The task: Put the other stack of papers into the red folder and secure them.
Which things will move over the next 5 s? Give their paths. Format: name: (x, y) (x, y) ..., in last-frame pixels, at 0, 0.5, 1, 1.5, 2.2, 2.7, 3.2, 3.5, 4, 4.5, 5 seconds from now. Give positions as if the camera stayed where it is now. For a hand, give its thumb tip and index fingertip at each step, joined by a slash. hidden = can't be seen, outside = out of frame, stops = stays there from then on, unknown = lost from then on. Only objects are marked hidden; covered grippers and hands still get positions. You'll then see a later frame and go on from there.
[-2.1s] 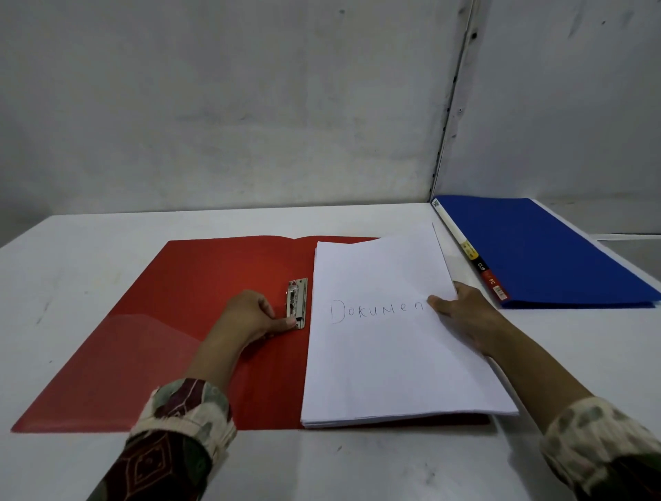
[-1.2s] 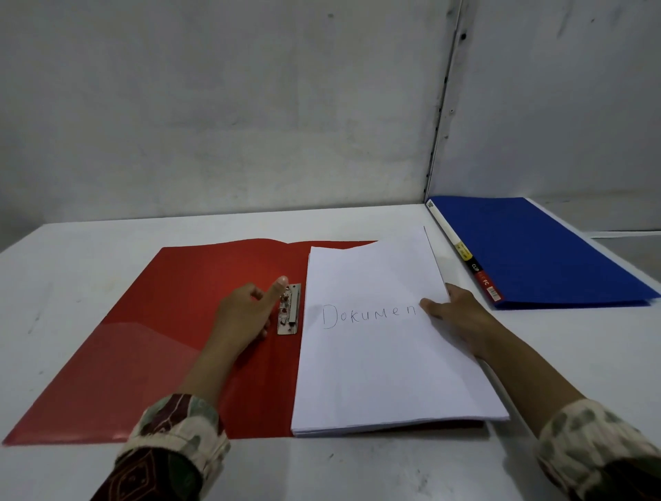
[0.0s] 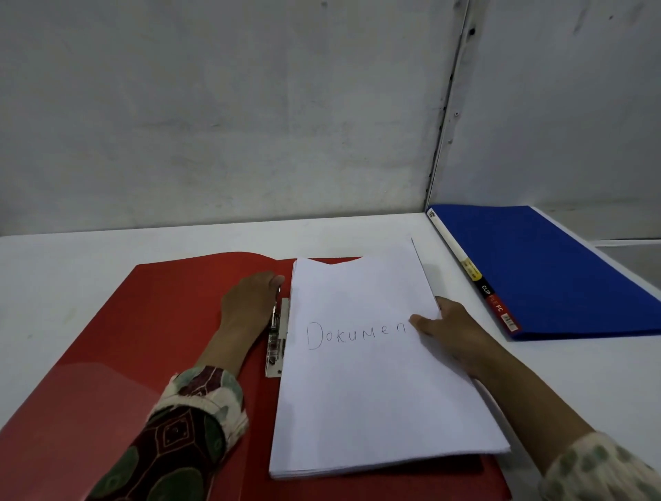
red folder with metal clip: (261, 367) (254, 374) (247, 382) (245, 384) (244, 386) (244, 387) (244, 386) (244, 386) (235, 399) (224, 425) (204, 409)
stack of white papers marked Dokumen: (370, 354) (358, 361) (357, 358) (352, 359) (353, 356) (354, 355) (358, 362) stops
left hand: (277, 271)/(268, 292) (266, 274)/(263, 297) (256, 300)/(258, 315) (263, 321)/(264, 334) (262, 361)/(244, 369) (266, 371)/(240, 378) (247, 374)/(245, 375) (208, 418)/(200, 420) (107, 461)/(110, 456) (22, 494)/outside (88, 436)/(30, 407)
right hand: (411, 314)/(409, 306) (394, 312)/(398, 305) (395, 310)/(405, 305) (394, 316)/(411, 305) (395, 310)/(410, 305) (393, 312)/(410, 306) (338, 357)/(340, 325) (207, 485)/(236, 416) outside/(170, 473) outside/(168, 472) (203, 402)/(203, 341)

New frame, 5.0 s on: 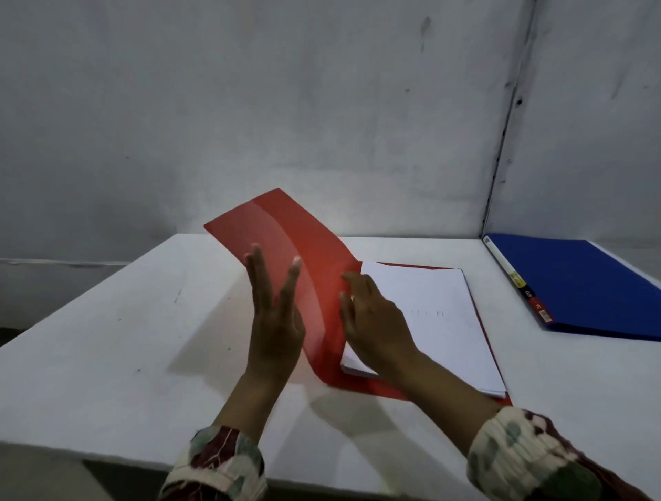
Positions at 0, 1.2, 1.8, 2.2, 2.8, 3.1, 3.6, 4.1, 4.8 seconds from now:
red folder with metal clip: (336, 294) (429, 314) (414, 326) (422, 316) (496, 284) (551, 284) (585, 288) (588, 284) (604, 282)
left hand: (288, 291)/(298, 248) (414, 310)/(401, 303) (384, 328)/(352, 320) (385, 315)/(370, 309) (459, 276)/(436, 274) (512, 273)/(486, 263) (548, 272)/(514, 261) (543, 273)/(519, 258) (547, 282)/(528, 266)
right hand: (340, 284)/(337, 262) (490, 339)/(482, 319) (466, 361)/(483, 356) (479, 340)/(500, 326) (572, 308)/(569, 299) (629, 303)/(629, 298) (649, 309)/outside (646, 291)/outside (563, 298)/(562, 286)

